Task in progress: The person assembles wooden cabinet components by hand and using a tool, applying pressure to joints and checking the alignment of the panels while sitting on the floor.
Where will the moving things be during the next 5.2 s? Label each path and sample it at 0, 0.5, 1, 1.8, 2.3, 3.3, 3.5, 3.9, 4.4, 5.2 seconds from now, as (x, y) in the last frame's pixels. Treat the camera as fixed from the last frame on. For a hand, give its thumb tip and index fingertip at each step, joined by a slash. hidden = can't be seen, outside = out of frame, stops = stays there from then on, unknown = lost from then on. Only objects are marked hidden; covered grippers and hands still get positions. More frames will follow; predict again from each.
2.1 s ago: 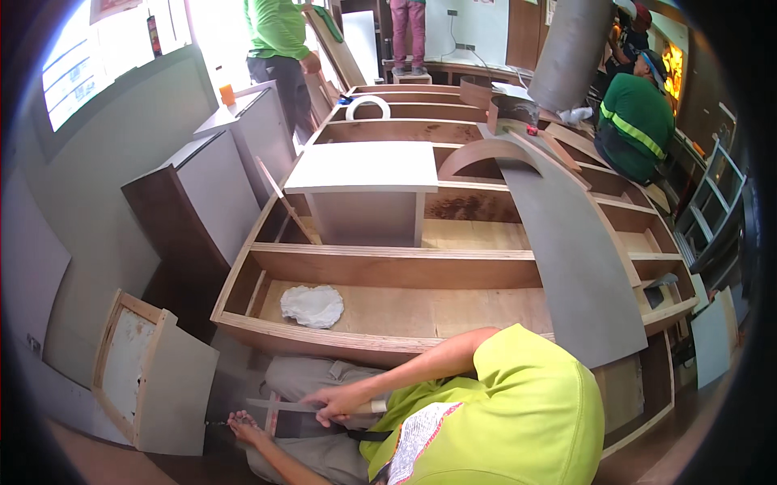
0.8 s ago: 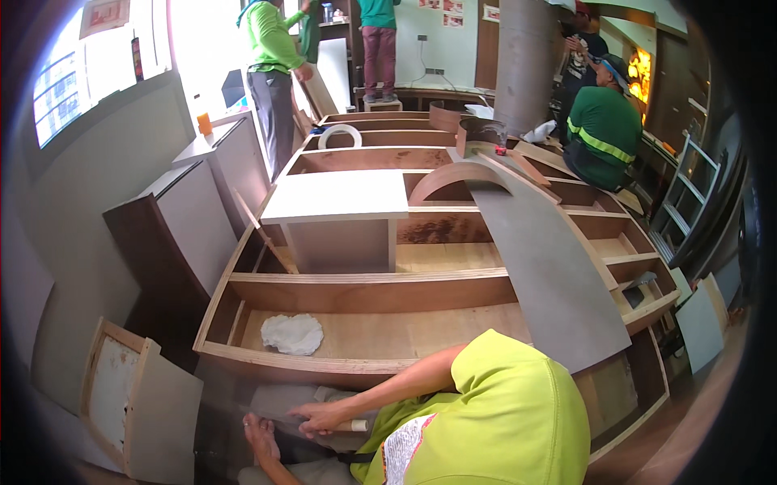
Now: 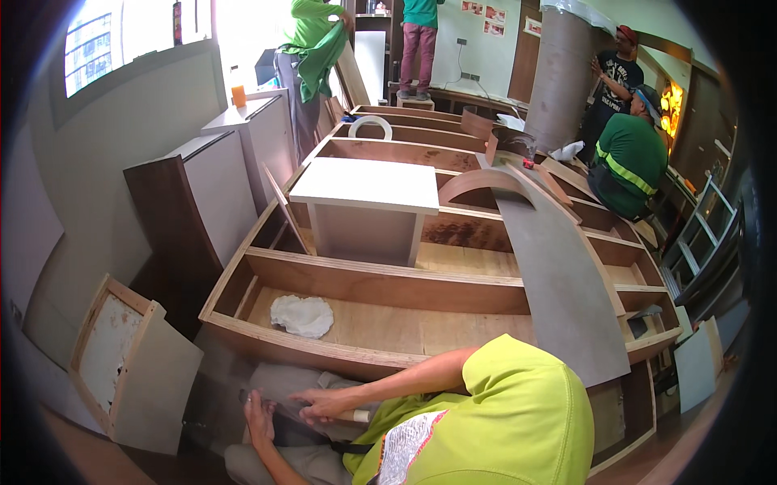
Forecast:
flat metal file with wooden handle: (311, 410) (313, 408) (310, 410) (311, 409) (312, 407) (312, 399) (299, 381) (305, 390) (285, 392) (284, 400)
left hand: (252, 391)/(261, 389) (249, 392)/(258, 390) (249, 392)/(258, 390) (250, 392)/(258, 390) (251, 390)/(259, 389) (240, 385)/(248, 380) (207, 383)/(207, 380) (201, 381)/(197, 376) (206, 377)/(208, 378) (208, 377)/(206, 369)
right hand: (302, 416)/(288, 397) (302, 416)/(285, 399) (302, 417)/(286, 399) (302, 417)/(286, 399) (301, 416)/(286, 397) (306, 400)/(298, 386) (302, 392)/(292, 373) (308, 402)/(301, 382) (290, 404)/(284, 385) (288, 408)/(279, 393)

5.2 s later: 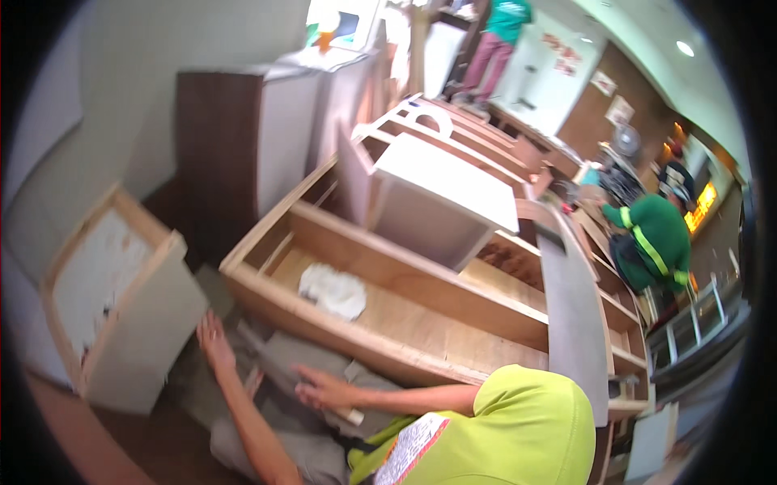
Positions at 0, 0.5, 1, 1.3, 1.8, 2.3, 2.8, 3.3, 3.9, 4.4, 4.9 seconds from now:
flat metal file with wooden handle: (295, 377) (295, 376) (295, 375) (297, 375) (296, 370) (261, 353) (231, 342) (224, 314) (228, 328) (219, 337) (219, 334)
left hand: (203, 323)/(202, 314) (201, 317)/(202, 309) (206, 309)/(209, 304) (207, 306)/(211, 303) (212, 305)/(213, 298) (208, 322)/(207, 317) (196, 374)/(200, 374) (86, 265)/(84, 261) (96, 266)/(91, 271) stops
right hand: (299, 388)/(290, 366) (296, 386)/(287, 363) (297, 387)/(288, 364) (299, 387)/(290, 364) (300, 384)/(292, 361) (257, 352)/(245, 342) (223, 336)/(215, 321) (212, 311)/(214, 313) (223, 325)/(219, 318) (212, 328)/(210, 309) (213, 329)/(212, 310)

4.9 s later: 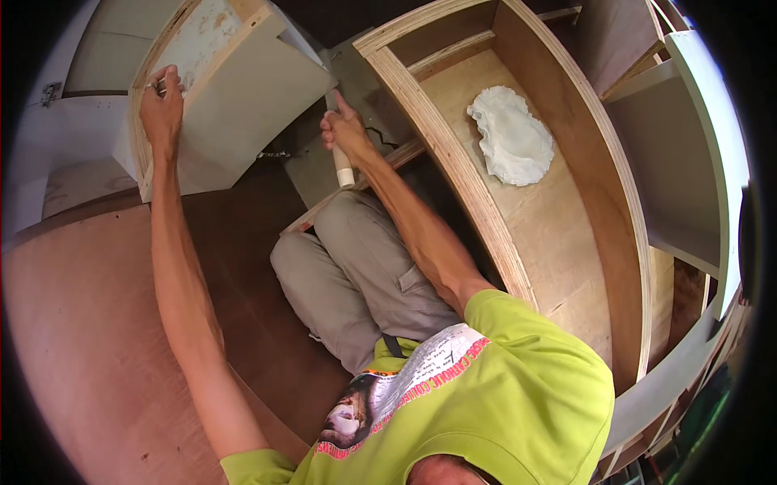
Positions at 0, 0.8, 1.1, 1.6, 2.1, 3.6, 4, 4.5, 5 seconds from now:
flat metal file with wooden handle: (335, 126) (334, 137) (326, 146) (307, 145) (311, 159) (345, 115) (344, 117) (348, 119) (347, 141)
left hand: (172, 70)/(170, 73) (171, 72)/(168, 75) (172, 72)/(170, 75) (174, 65)/(172, 68) (174, 69)/(173, 71) (174, 67)/(181, 74) (174, 64)/(181, 73) (175, 61)/(179, 65) (211, 160)/(215, 145)
right hand: (327, 121)/(339, 95) (324, 132)/(334, 105) (315, 137)/(325, 109) (301, 136)/(312, 109) (295, 143)/(308, 119) (341, 89)/(342, 89) (339, 88)/(339, 85) (344, 98)/(343, 99) (333, 126)/(330, 120)

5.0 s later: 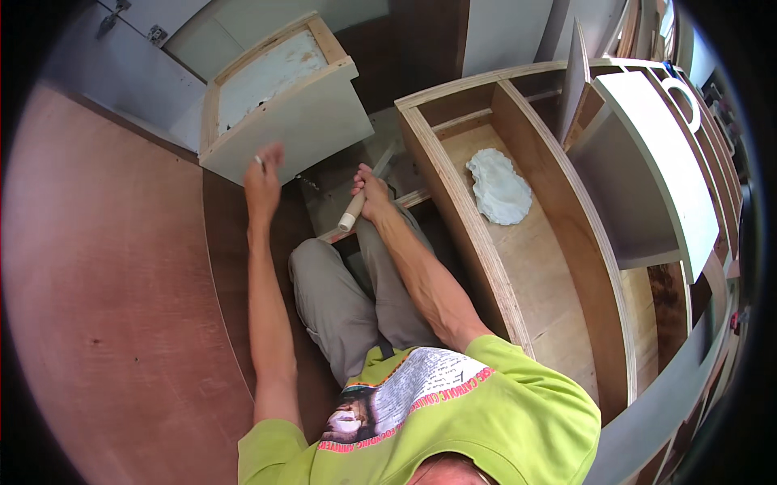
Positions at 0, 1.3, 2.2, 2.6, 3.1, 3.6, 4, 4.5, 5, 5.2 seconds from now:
flat metal file with wooden handle: (368, 186) (396, 175) (402, 178) (397, 182) (384, 183) (389, 182) (391, 177) (383, 182) stops
left hand: (267, 159)/(273, 150) outside outside outside/(425, 484) (426, 469)/(403, 462) (399, 470)/(403, 460) (361, 196)/(372, 191) (332, 157)/(331, 151) (343, 158)/(339, 149) (345, 154)/(345, 146)
right hand: (360, 170)/(357, 166) (384, 157)/(385, 161) (387, 158)/(387, 161) (382, 160)/(384, 164) (374, 164)/(375, 167) (378, 163)/(380, 166) (377, 162)/(377, 165) stops

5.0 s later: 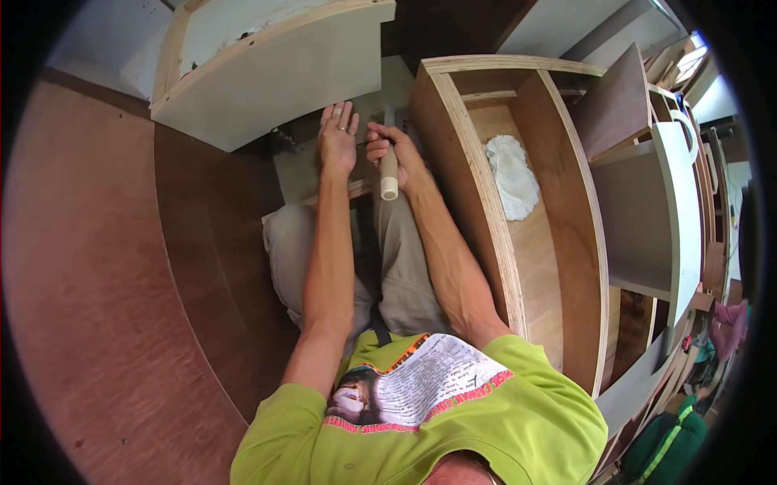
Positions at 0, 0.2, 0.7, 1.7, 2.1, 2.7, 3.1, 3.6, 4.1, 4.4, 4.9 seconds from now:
flat metal file with wooden handle: (390, 152) (389, 150) (390, 149) (390, 151) (388, 151) (300, 169) (289, 168) (273, 184) (258, 182) (267, 162) (260, 175)
left hand: (338, 114)/(332, 101) (341, 109)/(340, 99) (347, 101)/(347, 101) (327, 115)/(323, 104) (322, 117)/(321, 108) (174, 28)/(179, 17) (195, 26)/(196, 19) (191, 29)/(192, 23) (195, 28)/(196, 20) (202, 28)/(200, 20) (196, 31)/(197, 22)
right hand: (381, 126)/(374, 125) (381, 126)/(374, 125) (381, 128)/(375, 126) (381, 128)/(374, 126) (378, 130)/(373, 131) (297, 155)/(305, 134) (284, 147)/(291, 128) (269, 164)/(265, 161) (258, 161)/(254, 168) (262, 141)/(259, 149) (257, 154)/(255, 160)

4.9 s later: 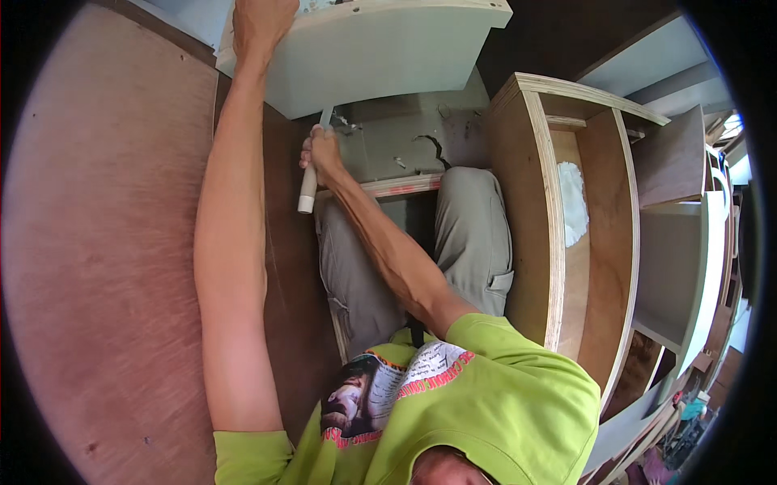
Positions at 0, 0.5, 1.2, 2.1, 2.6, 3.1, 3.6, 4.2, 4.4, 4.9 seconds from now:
left hand: outside outside (309, 198)/(304, 195) (305, 177)/(296, 171) (309, 197)/(297, 191) (306, 181)/(297, 177) (314, 174)/(304, 169) (320, 182)/(311, 176) (321, 186)/(310, 181) (303, 191)/(291, 182)
right hand: (316, 129)/(313, 134) (313, 129)/(311, 132) (310, 144)/(304, 148) (304, 127)/(304, 139) (304, 137)/(306, 150) (300, 129)/(303, 139) (309, 122)/(312, 131) (318, 124)/(319, 137) (314, 129)/(317, 141) (299, 131)/(301, 142)

